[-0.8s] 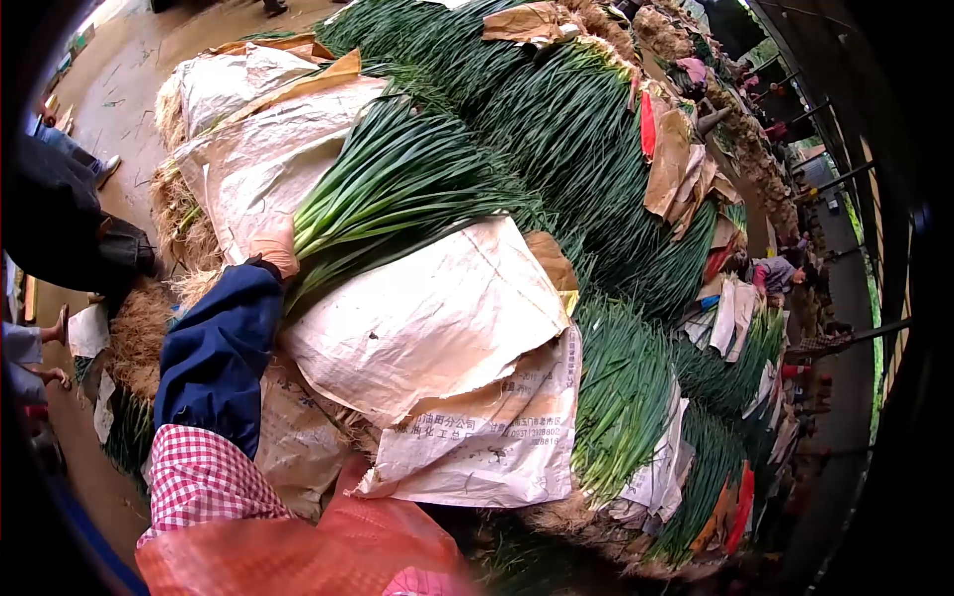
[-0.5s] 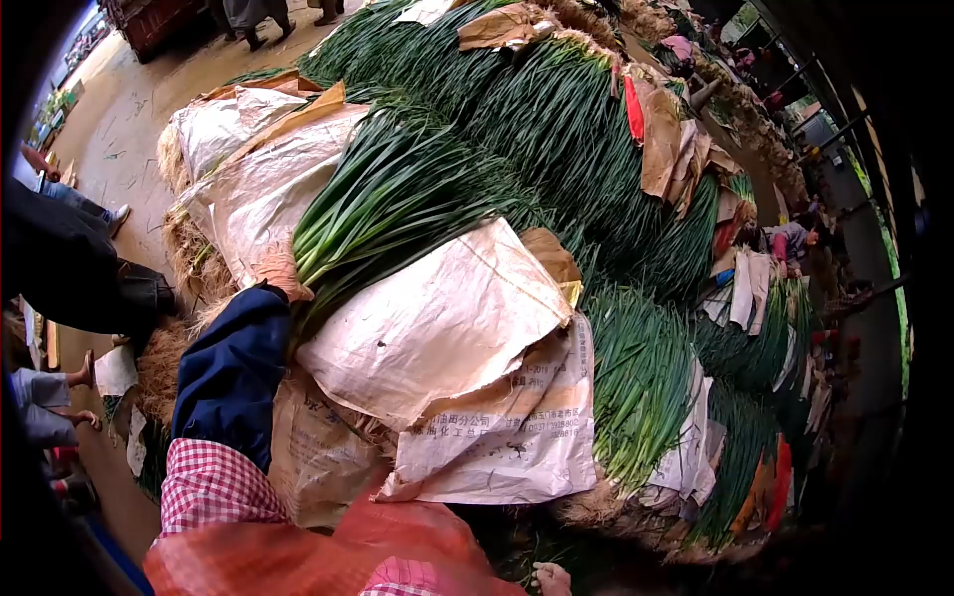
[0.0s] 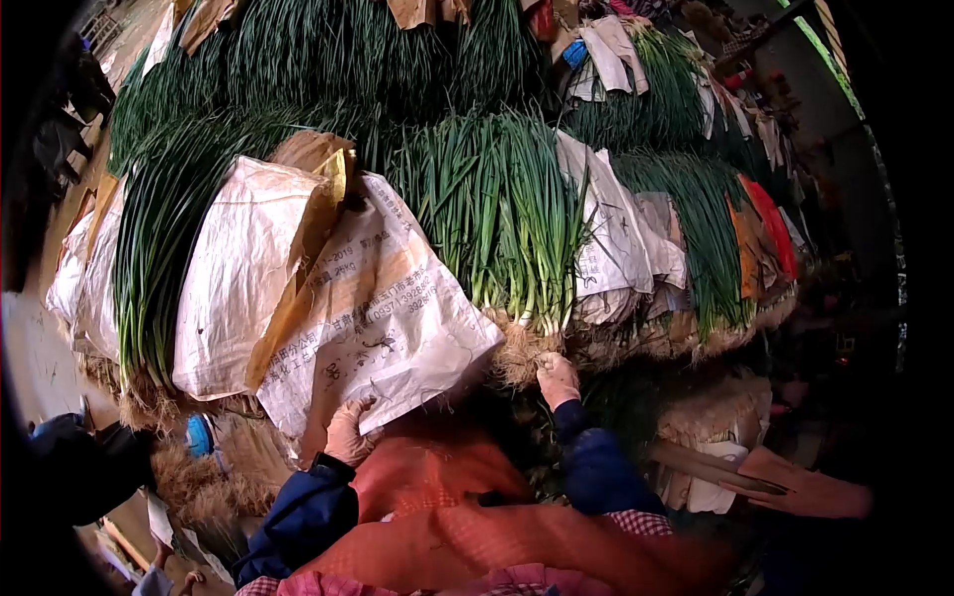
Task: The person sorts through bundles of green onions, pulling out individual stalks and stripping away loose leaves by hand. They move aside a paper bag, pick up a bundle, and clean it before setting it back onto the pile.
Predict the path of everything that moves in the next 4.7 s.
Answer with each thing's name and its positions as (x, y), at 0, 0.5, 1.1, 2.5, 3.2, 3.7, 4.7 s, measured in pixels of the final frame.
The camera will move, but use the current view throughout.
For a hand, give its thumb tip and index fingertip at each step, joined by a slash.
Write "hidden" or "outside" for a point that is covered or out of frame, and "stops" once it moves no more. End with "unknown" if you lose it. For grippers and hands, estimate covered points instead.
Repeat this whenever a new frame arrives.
thick green onion stalk: hidden hidden hidden (552, 292) (574, 292) (556, 292) (556, 212)
thin green onion stalk: hidden hidden hidden (515, 313) (543, 316) (520, 322) (655, 399)
bunch of green onions: (514, 231) (528, 229) (539, 236) (547, 244) stops
left hand: (379, 426)/(368, 397) (552, 290)/(542, 297) (548, 372)/(545, 359) (535, 392)/(541, 390) (561, 395)/(558, 390) (556, 394)/(539, 381) (567, 307)/(562, 298)
right hand: (539, 371)/(546, 360) (557, 318)/(559, 310) (612, 278)/(611, 276) (571, 452)/(582, 444) (580, 354)/(563, 358) (552, 350)/(534, 358) (635, 434)/(639, 433)

